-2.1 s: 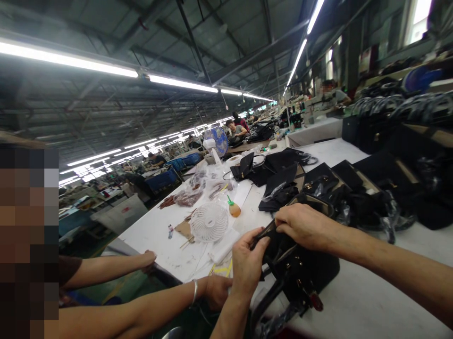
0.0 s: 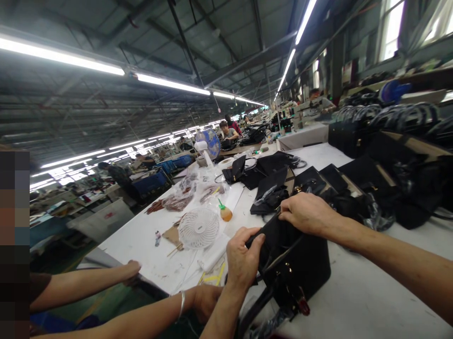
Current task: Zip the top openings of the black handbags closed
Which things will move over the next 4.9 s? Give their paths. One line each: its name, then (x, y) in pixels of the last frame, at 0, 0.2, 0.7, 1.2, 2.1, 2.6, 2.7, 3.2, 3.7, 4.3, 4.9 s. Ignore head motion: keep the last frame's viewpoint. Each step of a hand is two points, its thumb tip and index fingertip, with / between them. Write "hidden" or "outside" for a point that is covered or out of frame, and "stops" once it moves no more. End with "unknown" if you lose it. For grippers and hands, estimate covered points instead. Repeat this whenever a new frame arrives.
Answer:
black handbag: (294, 264) (294, 265) (294, 259) (295, 262) (293, 259) (292, 257) (292, 256) (293, 257) (293, 257) (292, 260) (304, 252)
left hand: (261, 235)/(264, 233) (261, 235)/(264, 234) (270, 224)/(271, 224) (272, 224)/(274, 225) (286, 212)/(287, 213) (286, 212)/(292, 208) (286, 213)/(293, 207) (287, 216)/(295, 208) (280, 206)/(278, 210) (265, 209)/(263, 209) (264, 214)/(275, 199)
right hand: (282, 215)/(286, 217) (282, 215)/(286, 217) (282, 213)/(286, 215) (293, 206)/(297, 207) (297, 205)/(296, 206) (303, 201)/(297, 201) (303, 199)/(296, 198) (303, 198)/(294, 193) (301, 197)/(301, 191) (299, 271)/(308, 227) (330, 233)/(319, 216)

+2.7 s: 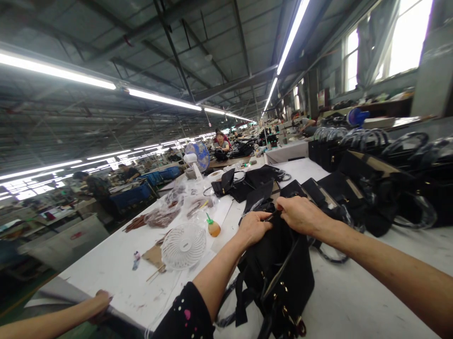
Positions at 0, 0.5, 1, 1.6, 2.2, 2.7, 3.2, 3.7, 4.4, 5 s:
black handbag: (278, 270) (279, 271) (278, 271) (279, 275) (289, 266) (290, 266) (291, 261) stops
left hand: (271, 227)/(278, 221) (273, 229)/(280, 222) (266, 220)/(264, 224) (252, 223)/(251, 223) (251, 228)/(261, 213) (278, 223)/(274, 219) (275, 213)/(270, 213) (279, 210)/(274, 210) (281, 210)/(275, 209) (270, 209)/(271, 210)
right hand: (286, 212)/(281, 211) (286, 211)/(278, 206) (284, 211)/(284, 205) (283, 285)/(290, 240) (310, 244)/(301, 228) (311, 240)/(304, 228) (316, 230)/(313, 227) (312, 226)/(313, 228) (292, 212)/(296, 215) (286, 210)/(286, 210)

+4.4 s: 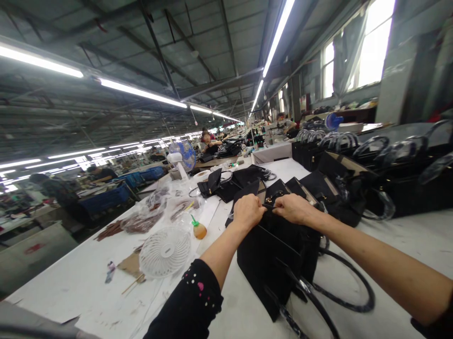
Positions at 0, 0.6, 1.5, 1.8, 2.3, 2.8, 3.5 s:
black handbag: (277, 259) (276, 258) (280, 254) (287, 256) (287, 259) (289, 258) (291, 260)
left hand: (265, 209)/(260, 209) (255, 208)/(256, 210) (249, 220)/(248, 207) (247, 219)/(249, 213) (253, 215)/(251, 212) (258, 214)/(258, 209) (255, 213)/(256, 212)
right hand: (276, 211)/(279, 213) (270, 209)/(271, 209) (270, 208)/(269, 210) (277, 211)/(277, 211) (266, 213)/(267, 213) (266, 211)/(273, 214) (264, 211)/(267, 214)

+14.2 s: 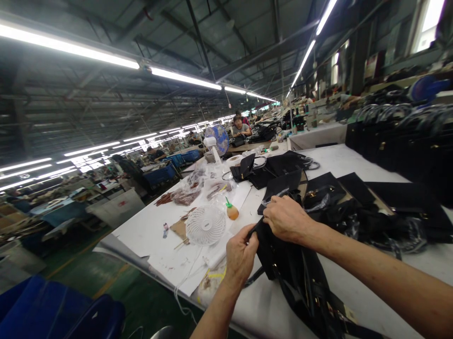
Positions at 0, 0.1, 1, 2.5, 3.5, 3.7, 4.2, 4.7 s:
black handbag: (294, 273) (293, 273) (296, 270) (293, 253) (289, 248) (287, 248) (293, 251) (294, 253)
left hand: (256, 233)/(260, 226) (256, 233)/(260, 227) (262, 233)/(263, 236) (264, 229)/(270, 227) (272, 216)/(278, 211) (272, 216)/(277, 210) (282, 204)/(281, 203) (283, 205)/(285, 205)
right hand: (265, 219)/(272, 224) (266, 219)/(273, 224) (268, 219)/(273, 225) (280, 203)/(282, 208) (285, 196)/(289, 200) (284, 196)/(289, 199) (289, 199)/(289, 201) (292, 199)/(296, 202)

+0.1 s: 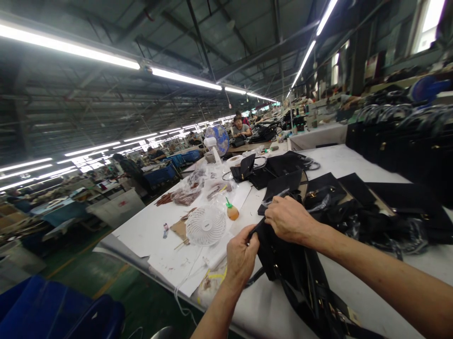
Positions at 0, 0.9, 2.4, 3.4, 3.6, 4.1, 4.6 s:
black handbag: (294, 273) (296, 270) (293, 253) (289, 248) (288, 248) (293, 251) (294, 254)
left hand: (256, 233)/(260, 227) (262, 233)/(263, 236) (265, 229)/(270, 227) (273, 216)/(278, 211) (272, 216)/(277, 211) (283, 204)/(282, 203) (283, 206)/(285, 205)
right hand: (266, 220)/(273, 224) (268, 220)/(273, 226) (280, 203)/(283, 208) (285, 197)/(290, 200) (284, 196)/(289, 199) (289, 199)/(289, 201) (292, 199)/(296, 202)

